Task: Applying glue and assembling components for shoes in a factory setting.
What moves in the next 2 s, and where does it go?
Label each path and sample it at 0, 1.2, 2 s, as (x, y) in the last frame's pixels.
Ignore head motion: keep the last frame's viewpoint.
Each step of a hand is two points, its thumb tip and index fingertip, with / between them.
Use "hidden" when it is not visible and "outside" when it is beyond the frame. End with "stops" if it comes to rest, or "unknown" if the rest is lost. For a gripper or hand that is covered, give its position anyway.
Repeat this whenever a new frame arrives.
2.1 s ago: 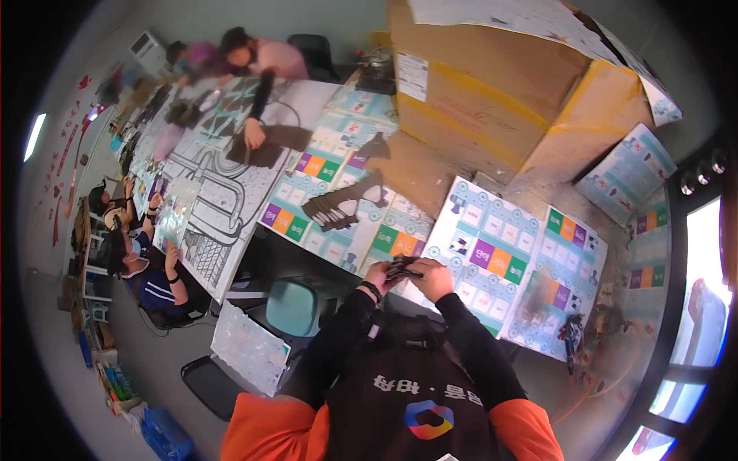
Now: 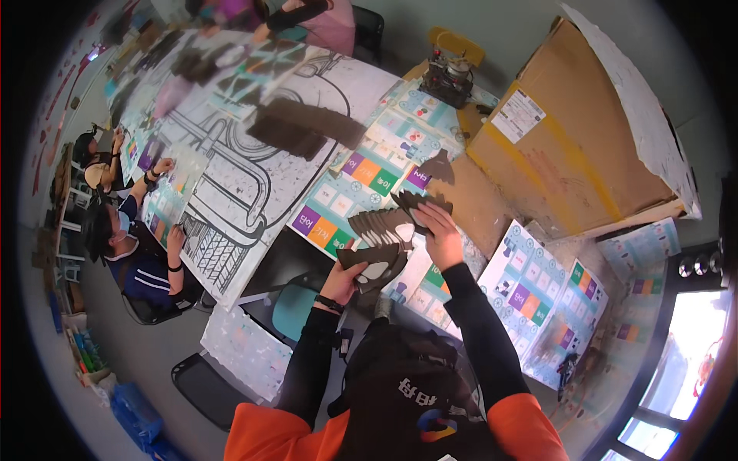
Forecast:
stack of dark brown shoe pieces: (374, 265) (504, 331) (505, 330)
bunch of dark brown cut-out shoe pieces: (420, 209) (444, 228) (444, 228)
left hand: (365, 265)/(357, 243) (500, 339)/(508, 317) (500, 334)/(506, 319)
right hand: (431, 230)/(418, 211) (498, 344)/(514, 318) (503, 339)/(518, 315)

